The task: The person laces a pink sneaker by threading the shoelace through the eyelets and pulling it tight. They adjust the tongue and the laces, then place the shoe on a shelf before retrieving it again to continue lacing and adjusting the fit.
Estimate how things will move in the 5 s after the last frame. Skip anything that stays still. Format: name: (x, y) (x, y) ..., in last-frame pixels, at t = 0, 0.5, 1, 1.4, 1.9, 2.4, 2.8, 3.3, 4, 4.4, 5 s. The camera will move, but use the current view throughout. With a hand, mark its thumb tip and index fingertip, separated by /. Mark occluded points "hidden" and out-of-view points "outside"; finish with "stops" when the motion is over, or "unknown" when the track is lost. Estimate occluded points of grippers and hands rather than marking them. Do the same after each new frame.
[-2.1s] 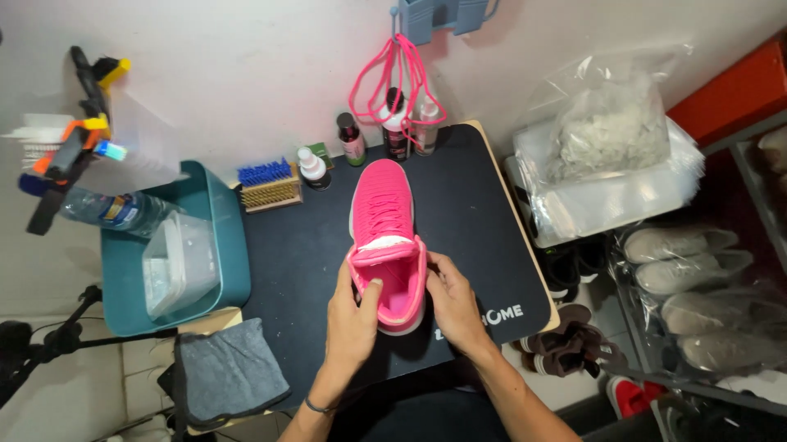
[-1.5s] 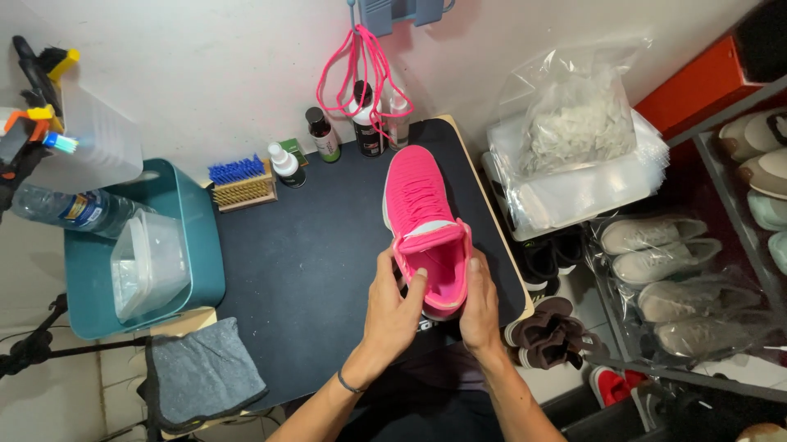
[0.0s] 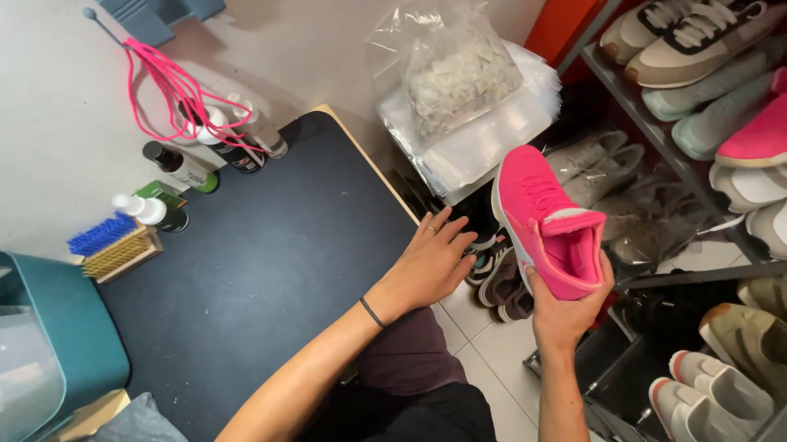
pink sneaker: (548, 221) (512, 213) (502, 197) (501, 197) (505, 204) stops
pink sneaker: (760, 130) (760, 130) (760, 130) (760, 130) (760, 130) (760, 130) outside outside (475, 175) (290, 291) (233, 326)
left hand: (475, 257)/(475, 235) (487, 266)/(476, 256) (489, 262)/(478, 254) (490, 265)/(477, 257) (494, 261)/(495, 234) (545, 250)/(550, 218) (531, 252)/(533, 228) (532, 248)/(532, 224) (336, 187)/(355, 168) (238, 297)/(256, 305) (200, 309)/(222, 321)
right hand: (528, 263)/(603, 245) (499, 238)/(548, 217) (485, 211)/(524, 188) (483, 212)/(521, 183) (564, 170)/(564, 173) (750, 158)/outside (758, 159)/(779, 144) (755, 158)/(763, 158) (574, 217)/(566, 217) (378, 186)/(367, 176) (224, 212)/(236, 222)

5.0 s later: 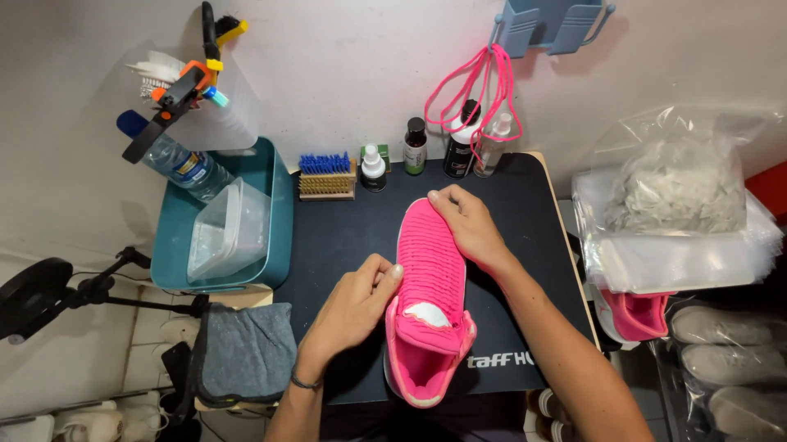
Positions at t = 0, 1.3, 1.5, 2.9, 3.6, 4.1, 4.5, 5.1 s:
pink sneaker: (428, 298) (414, 301) (415, 301) (430, 309) (424, 295) (429, 251) (424, 247) (418, 236)
left hand: (400, 268)/(396, 286) (383, 209)/(387, 235) (384, 210)/(387, 234) (404, 321)/(418, 318) (392, 191)/(418, 185) (385, 118)/(394, 153) (384, 125)/(391, 162) (404, 148)/(444, 149)
right hand: (431, 193)/(429, 205) (417, 217)/(416, 217) (418, 215)/(417, 218) (432, 203)/(420, 207) (460, 219)/(427, 204) (421, 130)/(405, 112) (447, 121)/(432, 151) (448, 106)/(409, 115)

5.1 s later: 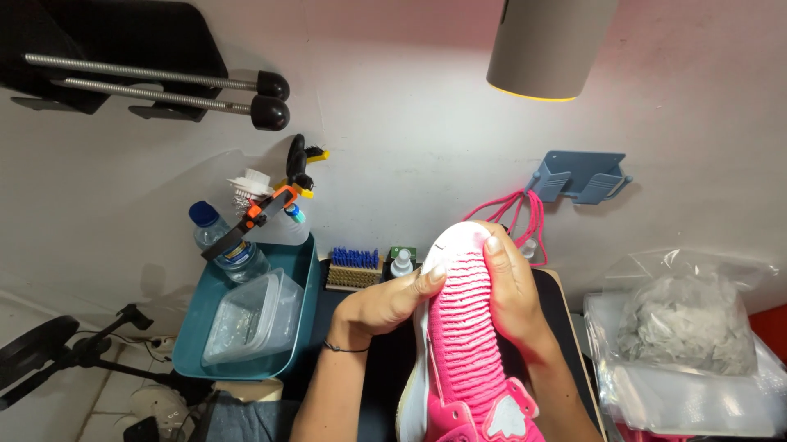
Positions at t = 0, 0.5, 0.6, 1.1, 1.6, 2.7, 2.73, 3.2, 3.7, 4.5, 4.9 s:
pink sneaker: (465, 346) (469, 346) (470, 348) (475, 350) (458, 350) (470, 353) (470, 352) (459, 358) (457, 356) (448, 357) (435, 360)
left hand: (458, 266)/(486, 268) (461, 269)/(453, 233) (453, 265)/(454, 234) (461, 331)/(467, 246) (466, 272)/(490, 278) (456, 270)/(462, 270) (456, 270)/(461, 270) (452, 270)/(458, 274) (467, 274)/(470, 262) (471, 259)/(478, 251) (460, 260)/(463, 263)
right hand: (496, 238)/(461, 237) (468, 269)/(463, 221) (469, 270)/(462, 221) (475, 271)/(465, 225) (473, 254)/(485, 237) (470, 262)/(479, 244) (473, 257)/(479, 244) (474, 257)/(476, 249) (469, 257)/(472, 251) (482, 254)/(475, 242) (473, 262)/(467, 242)

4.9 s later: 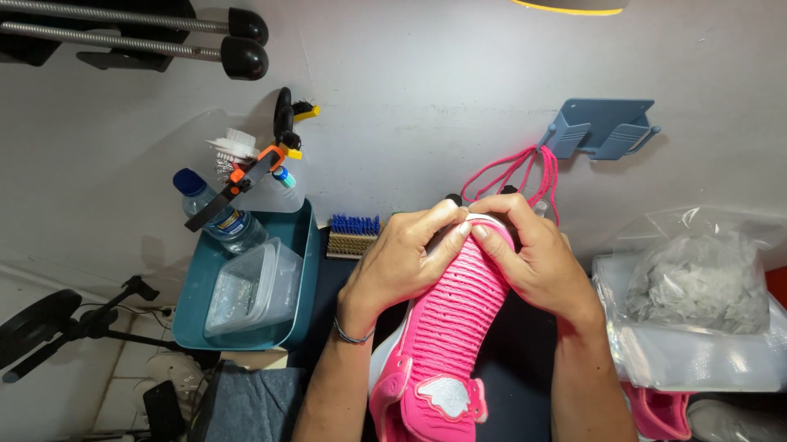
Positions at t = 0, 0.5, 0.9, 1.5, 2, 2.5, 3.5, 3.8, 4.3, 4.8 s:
pink sneaker: (440, 334) (465, 336) (462, 337) (456, 335) (461, 337) (457, 326) (468, 314) (468, 314) (461, 319) (461, 318)
left hand: (467, 228)/(469, 231) (466, 252)/(471, 224) (475, 263)/(468, 229) (471, 248)/(467, 224) (476, 252)/(472, 226) (466, 260)/(489, 257) (464, 229)/(473, 257) (480, 237)/(477, 255) (477, 233)/(470, 248) (480, 237)/(471, 248)
right hand: (480, 229)/(473, 208) (499, 220)/(490, 215) (495, 219)/(488, 212) (491, 225)/(481, 208) (494, 224)/(481, 215) (526, 205)/(519, 192) (479, 240)/(504, 192) (478, 243)/(500, 193) (486, 226)/(483, 199) (489, 211)/(484, 204)

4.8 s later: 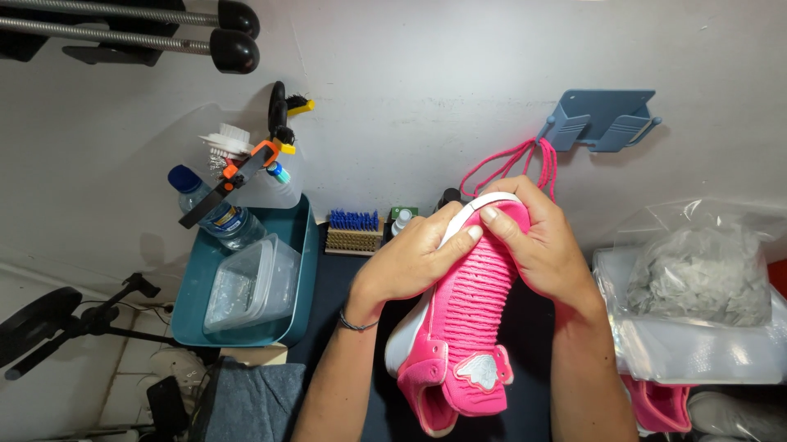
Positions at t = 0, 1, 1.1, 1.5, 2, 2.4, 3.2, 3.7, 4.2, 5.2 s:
pink sneaker: (459, 313) (453, 316) (455, 316) (451, 317) (421, 307) (444, 307) (459, 319) (466, 320) (459, 319) (454, 328)
left hand: (477, 231)/(468, 242) (466, 214)/(461, 237) (468, 214)/(465, 230) (479, 221)/(471, 227) (435, 207)/(438, 220) (455, 210)/(453, 222) (465, 214)/(474, 210) (463, 213)/(471, 218) (465, 216)/(470, 202) (480, 226)/(481, 224)
right hand: (486, 205)/(482, 198) (489, 212)/(477, 196) (489, 209)/(478, 197) (507, 199)/(474, 192) (524, 194)/(500, 193) (487, 201)/(469, 187) (488, 209)/(469, 195) (487, 209)/(465, 196) (497, 209)/(480, 186) (491, 215)/(483, 211)

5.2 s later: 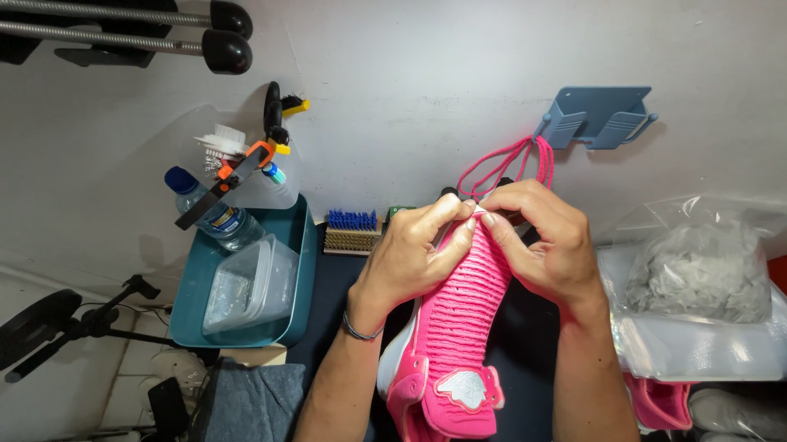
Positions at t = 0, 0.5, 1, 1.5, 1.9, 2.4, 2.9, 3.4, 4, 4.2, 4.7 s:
pink sneaker: (451, 325) (447, 327) (446, 325) (451, 325) (453, 323) (462, 319) (453, 316) (444, 321) (472, 314) (485, 315) (446, 292)
left hand: (477, 223)/(478, 221) (471, 226)/(469, 224) (471, 230)/(464, 224) (459, 223)/(449, 216) (453, 221)/(443, 213) (457, 216)/(455, 205) (460, 225)/(450, 220) (461, 230)/(450, 225) (470, 226)/(471, 217) (467, 225)/(482, 226) (455, 201)/(481, 195)
right hand: (487, 212)/(480, 209) (481, 220)/(476, 210) (478, 223)/(479, 211) (482, 221)/(474, 207) (477, 215)/(464, 211) (487, 207)/(471, 202) (489, 208)/(474, 202) (479, 213)/(469, 205) (491, 203)/(487, 189) (500, 198)/(506, 184) (493, 193)/(511, 208)

